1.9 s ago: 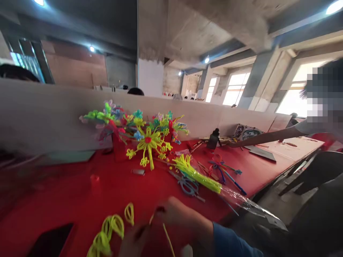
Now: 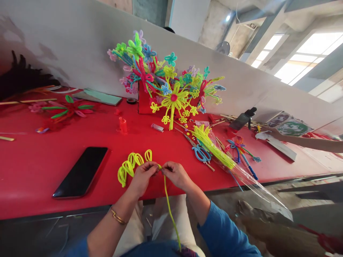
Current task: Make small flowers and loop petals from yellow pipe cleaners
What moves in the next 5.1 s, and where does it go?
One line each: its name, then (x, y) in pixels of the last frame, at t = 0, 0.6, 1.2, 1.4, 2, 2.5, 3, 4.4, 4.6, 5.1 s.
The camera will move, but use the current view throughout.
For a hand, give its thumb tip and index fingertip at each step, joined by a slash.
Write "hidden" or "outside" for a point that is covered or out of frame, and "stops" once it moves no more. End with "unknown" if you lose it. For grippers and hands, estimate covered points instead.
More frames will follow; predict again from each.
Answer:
yellow pipe cleaner: (168, 203) (168, 201) (170, 202) (169, 202) (171, 200) (161, 198) (161, 198) (164, 197) (157, 197) (150, 196)
left hand: (158, 167)/(158, 167) (160, 167)/(161, 166) (160, 168)/(160, 168) (160, 168)/(160, 167) (161, 167)/(160, 166) (157, 163)/(157, 163) (160, 165)/(159, 165) (159, 179)/(160, 183) (160, 179)/(160, 184) (162, 184)/(162, 187)
right hand: (163, 170)/(160, 173) (164, 169)/(164, 173) (163, 170)/(162, 173) (164, 168)/(163, 172) (164, 168)/(163, 169) (160, 164)/(159, 169) (160, 168)/(160, 172) (162, 178)/(159, 179) stops

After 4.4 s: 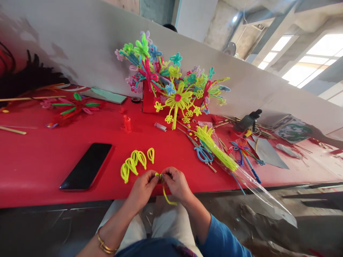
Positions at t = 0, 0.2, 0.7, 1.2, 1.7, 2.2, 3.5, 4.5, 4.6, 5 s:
yellow pipe cleaner: (165, 194) (158, 194) (151, 193) (149, 201) (148, 199) (146, 204) (163, 198) (166, 196) (167, 196) (178, 202)
left hand: (161, 176)/(161, 181) (161, 177)/(161, 182) (164, 182)/(163, 185) (163, 181)/(159, 183) (163, 181)/(163, 182) (162, 184)/(161, 186) (161, 179)/(158, 182) (158, 180)/(158, 182) (159, 180)/(159, 183) (157, 182)/(156, 185)
right hand: (164, 176)/(161, 177) (163, 175)/(162, 174) (164, 177)/(164, 176) (163, 179)/(162, 181) (162, 176)/(164, 180) (166, 180)/(158, 181) (162, 177)/(162, 181) (161, 178)/(162, 182) (162, 179)/(163, 182) (162, 184)/(160, 183)

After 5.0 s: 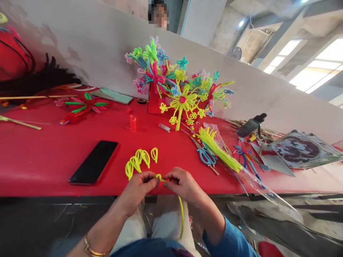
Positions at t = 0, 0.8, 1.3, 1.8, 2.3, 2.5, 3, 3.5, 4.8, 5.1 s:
yellow pipe cleaner: (180, 201) (149, 196) (149, 197) (152, 197) (160, 180) (160, 177) (159, 178) (161, 179) (160, 196) (161, 199)
left hand: (161, 180)/(159, 183) (163, 178)/(161, 182) (162, 180)/(161, 183) (165, 180)/(164, 184) (165, 182)/(164, 185) (163, 179)/(162, 182) (162, 179)/(159, 182) (163, 181)/(161, 184) (164, 181)/(162, 188) (165, 184)/(164, 190)
right hand: (165, 182)/(163, 182) (168, 178)/(164, 172) (167, 181)/(163, 179) (166, 181)/(166, 181) (163, 179)/(165, 184) (164, 179)/(164, 182) (162, 181)/(162, 183) (164, 180)/(164, 182) (165, 187)/(164, 184) (167, 186)/(166, 186)

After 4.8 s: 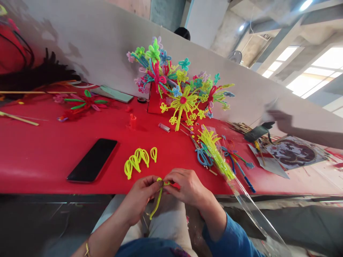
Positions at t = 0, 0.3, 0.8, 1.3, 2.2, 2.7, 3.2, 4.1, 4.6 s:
yellow pipe cleaner: (160, 195) (160, 198) (161, 195) (159, 193) (164, 198) (164, 197) (159, 198) (161, 184) (163, 186)
left hand: (164, 180)/(162, 187) (165, 183)/(163, 189) (167, 188)/(164, 190) (161, 186)/(161, 184) (114, 156)/(99, 139) (116, 157)/(96, 140) (165, 186)/(165, 177) (162, 181)/(160, 182) (163, 181)/(161, 185)
right hand: (165, 187)/(163, 184) (167, 185)/(166, 186) (169, 184)/(167, 187) (170, 186)/(166, 189) (175, 188)/(171, 192) (174, 188)/(170, 192) (169, 186)/(165, 188) (166, 180)/(166, 180) (168, 184)/(166, 187)

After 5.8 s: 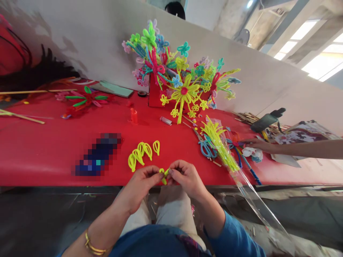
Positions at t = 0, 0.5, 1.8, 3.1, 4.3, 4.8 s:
yellow pipe cleaner: (164, 176) (162, 176) (162, 181) (162, 183) (165, 179) (165, 178)
left hand: (166, 173)/(164, 177) (165, 172)/(160, 177) (166, 176)/(163, 179) (164, 177)/(163, 178) (160, 175)/(159, 177) (158, 173)/(156, 176)
right hand: (169, 171)/(169, 173) (170, 174)/(163, 174) (171, 177)/(168, 180) (167, 177)/(166, 178) stops

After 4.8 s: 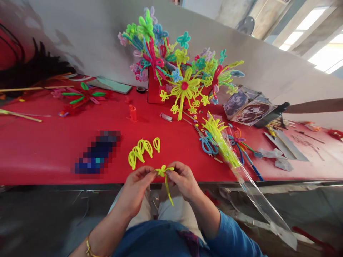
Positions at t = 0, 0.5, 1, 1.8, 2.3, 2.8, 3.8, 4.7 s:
yellow pipe cleaner: (166, 176) (166, 175) (160, 187) (165, 175) (164, 177) (163, 176) (161, 179) (213, 175)
left hand: (158, 171)/(157, 174) (148, 164)/(148, 165) (140, 158)/(139, 159) (164, 172)/(162, 178) (165, 171)/(164, 179) (165, 173)/(163, 180) (164, 173)/(161, 180) (153, 200)/(149, 211)
right hand: (166, 172)/(166, 174) (168, 175)/(169, 177) (168, 193)/(169, 193) (168, 174)/(163, 176) (169, 169)/(167, 170) (173, 174)/(170, 174) (171, 170)/(167, 169) (216, 151)/(217, 153)

